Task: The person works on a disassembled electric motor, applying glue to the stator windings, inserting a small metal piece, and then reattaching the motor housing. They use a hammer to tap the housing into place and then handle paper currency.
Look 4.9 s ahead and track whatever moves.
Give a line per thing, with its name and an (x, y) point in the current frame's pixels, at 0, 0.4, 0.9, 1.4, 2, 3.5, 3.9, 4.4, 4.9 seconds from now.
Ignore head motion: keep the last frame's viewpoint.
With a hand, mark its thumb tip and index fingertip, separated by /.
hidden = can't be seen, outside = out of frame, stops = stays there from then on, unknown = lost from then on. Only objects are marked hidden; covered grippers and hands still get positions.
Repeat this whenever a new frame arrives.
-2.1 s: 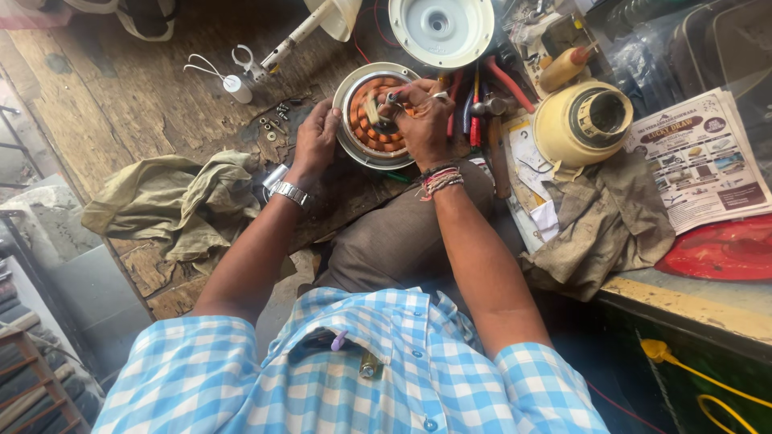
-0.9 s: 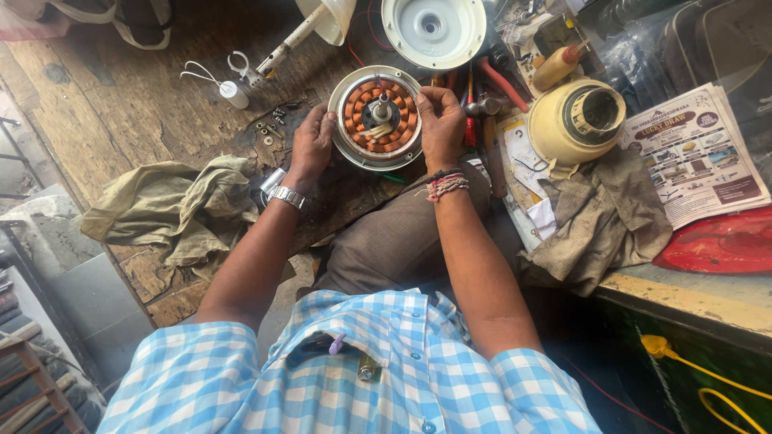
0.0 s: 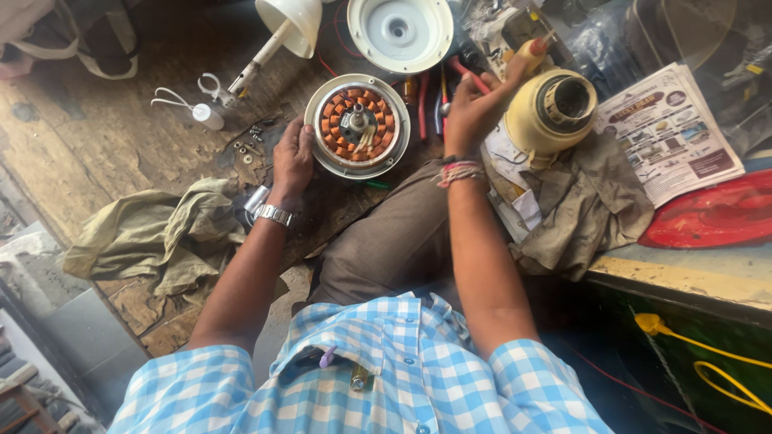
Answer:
fan motor with copper windings in round housing: (357, 125) (337, 126) (352, 121) (341, 132) (343, 136) (332, 137) stops
small squeeze bottle with red nozzle: (523, 60) (501, 53) (502, 57) (447, 116) (447, 120) (429, 127) (427, 127) (428, 124) (410, 129)
left hand: (310, 123)/(310, 111) (292, 120)/(293, 110) (297, 121)/(296, 107) (304, 147)/(270, 119) (311, 150)/(298, 137) (287, 118)/(277, 130) (293, 132)/(274, 129) (291, 121)/(273, 122) (297, 144)/(281, 126)
right hand: (469, 71)/(529, 53) (477, 45)/(546, 30) (494, 49)/(536, 33) (437, 135)/(471, 118) (438, 141)/(473, 116) (414, 154)/(453, 121) (411, 156)/(450, 122) (411, 152)/(452, 119) (391, 166)/(433, 122)

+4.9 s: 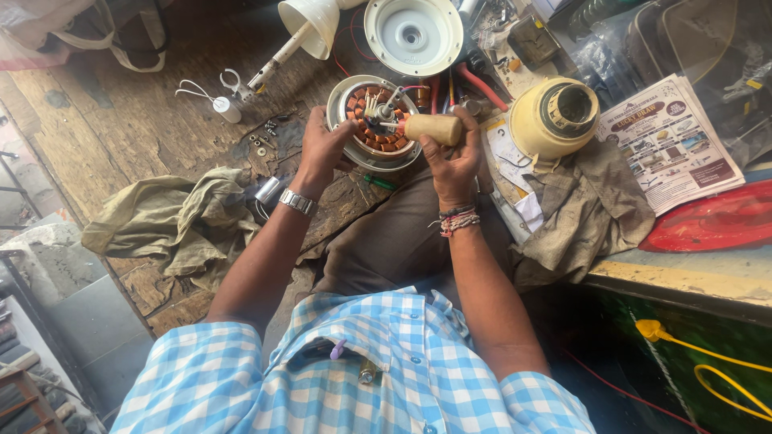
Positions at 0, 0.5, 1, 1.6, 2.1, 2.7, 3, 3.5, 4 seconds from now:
fan motor with copper windings in round housing: (375, 121) (378, 116) (388, 113) (390, 112) (392, 103) (398, 99) (400, 99) (399, 100) (380, 89)
small squeeze bottle with red nozzle: (431, 128) (418, 130) (422, 118) (431, 99) (431, 90) (439, 87) stops
left hand: (352, 122)/(338, 110) (368, 110)/(343, 104) (379, 108)/(353, 97) (381, 110)/(357, 94) (384, 101)/(359, 87) (392, 97)/(367, 80) (394, 97)/(370, 81) (393, 97)/(369, 82) (359, 82)/(341, 73)
right hand: (424, 139)/(457, 109) (406, 143)/(437, 114) (411, 132)/(444, 90) (417, 115)/(454, 63) (418, 107)/(454, 52) (425, 103)/(460, 50) (427, 101)/(462, 49) (424, 102)/(457, 48) (441, 95)/(465, 79)

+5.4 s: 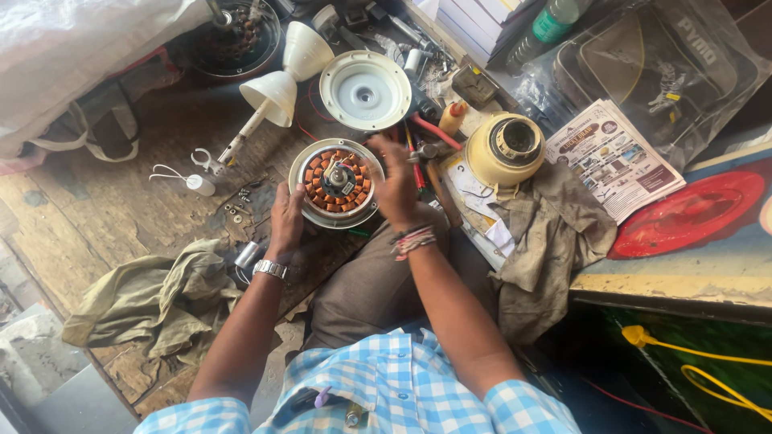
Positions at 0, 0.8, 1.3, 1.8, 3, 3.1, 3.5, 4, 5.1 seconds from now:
fan motor with copper windings in round housing: (337, 182) (329, 189) (326, 188) (328, 199) (324, 166) (325, 166) (314, 155) (309, 158) (306, 153)
left hand: (300, 185)/(302, 183) (298, 192)/(300, 185) (300, 191)/(300, 185) (301, 203)/(295, 193) (301, 173)/(293, 162) (301, 173)/(293, 161) (293, 163)/(283, 150) (293, 167)/(279, 152) (286, 161)/(279, 149)
right hand: (367, 160)/(376, 141) (320, 188)/(329, 163) (318, 186)/(332, 170) (362, 197)/(373, 182) (355, 161)/(357, 156) (355, 160)/(357, 156) (343, 151)/(345, 146) (338, 153)/(340, 148) (300, 154)/(315, 139)

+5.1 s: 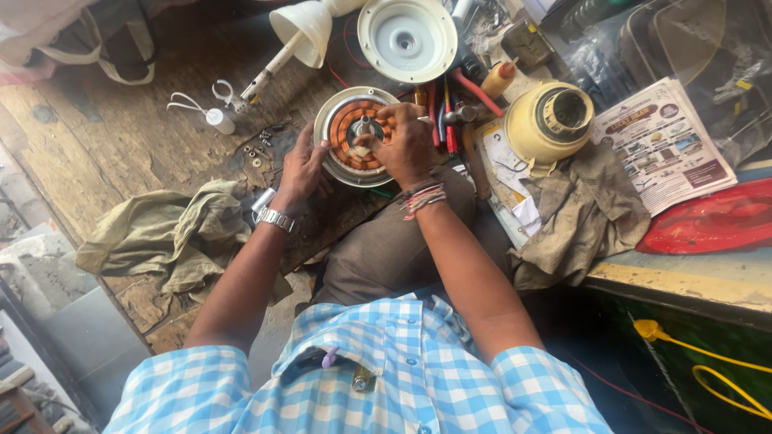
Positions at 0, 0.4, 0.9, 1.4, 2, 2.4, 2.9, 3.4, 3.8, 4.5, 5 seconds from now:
fan motor with copper windings in round housing: (361, 135) (362, 131) (360, 129) (360, 129) (359, 130) (358, 130) (362, 124) (351, 112) (336, 97) (327, 92) (328, 90)
grey-brown rag: (580, 215) (580, 215) (580, 215) (580, 215) (580, 215) (580, 215) (580, 215) (580, 215) (580, 215) (580, 215) (546, 174)
left hand: (325, 144)/(315, 120) (325, 138)/(311, 114) (324, 135)/(311, 111) (325, 136)/(310, 111) (323, 137)/(309, 112) (323, 137)/(308, 112) (330, 131)/(313, 105) (319, 120)/(307, 95) (303, 111)/(286, 87) (299, 105)/(281, 84) (300, 104)/(285, 82)
right hand: (354, 138)/(382, 115) (410, 123)/(417, 107) (405, 118)/(409, 105) (403, 119)/(408, 108) (403, 121)/(407, 108) (402, 121)/(406, 110) (394, 117)/(407, 101) (387, 105)/(395, 86) (385, 99)/(388, 83) (488, 159)/(492, 150) (542, 160)/(551, 157)

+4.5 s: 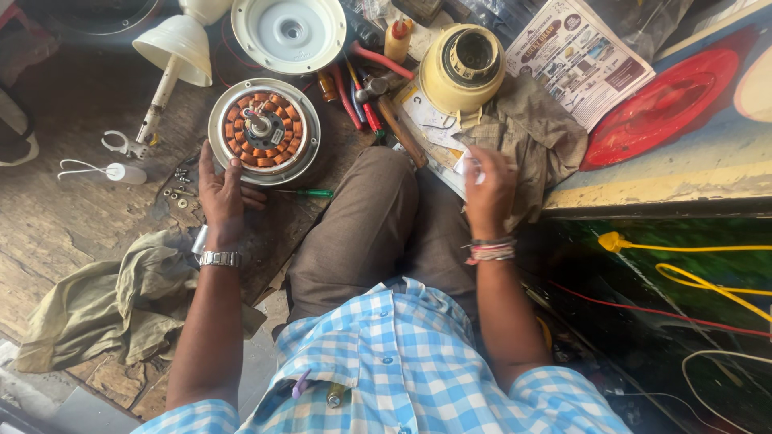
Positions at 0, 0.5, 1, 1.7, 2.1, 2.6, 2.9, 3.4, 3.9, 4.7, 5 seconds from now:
fan motor with copper windings in round housing: (263, 130) (269, 124) (211, 115) stops
pale olive-green cloth: (115, 301) (115, 301) (115, 301) (159, 226) (166, 226) (161, 233) (162, 235) stops
grey-brown rag: (531, 139) (525, 136) (456, 144) stops
left hand: (235, 161)/(206, 141) (237, 158)/(210, 138) (202, 168)/(177, 150) (169, 173)/(169, 167) (221, 182)/(209, 153) (250, 184)/(237, 151) (235, 163)/(233, 166) (236, 162)/(232, 163) (234, 181)/(232, 169) (243, 190)/(240, 181) (249, 186)/(244, 179)
right hand: (469, 159)/(471, 148) (524, 137)/(533, 131) (346, 170)/(343, 167) (243, 197)/(236, 172) (253, 170)/(252, 152) (257, 170)/(261, 140) (263, 167)/(268, 139) (264, 165)/(268, 143) (262, 166)/(264, 144) (255, 175)/(253, 164) (252, 181)/(247, 166)

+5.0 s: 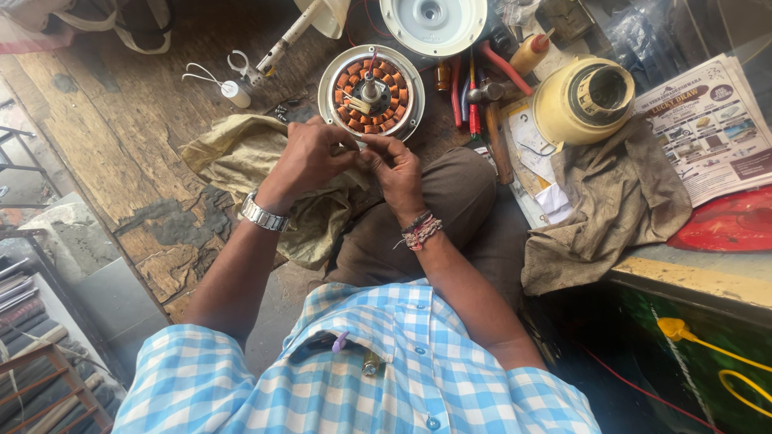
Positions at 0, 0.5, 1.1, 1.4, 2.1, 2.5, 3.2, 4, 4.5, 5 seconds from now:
pale olive-green cloth: (264, 181) (256, 165) (265, 152) (267, 148) (269, 142) (265, 149) (266, 150) (266, 148) (257, 152) (253, 149)
left hand: (360, 159)/(356, 151) (356, 151)/(342, 155) (368, 144)/(373, 134) (361, 139)/(362, 138) (361, 136)/(352, 146) (336, 147)/(337, 135) (341, 144)/(341, 134) (344, 142)/(353, 137) (330, 139)/(333, 135) (333, 137)/(336, 131)
right hand: (364, 155)/(363, 140) (357, 139)/(361, 141) (373, 131)/(370, 134) (367, 130)/(365, 135) (356, 126)/(358, 131) (342, 138)/(344, 135) (343, 136)/(347, 131) (352, 136)/(358, 132) (361, 124)/(368, 122) (460, 118)/(475, 94)

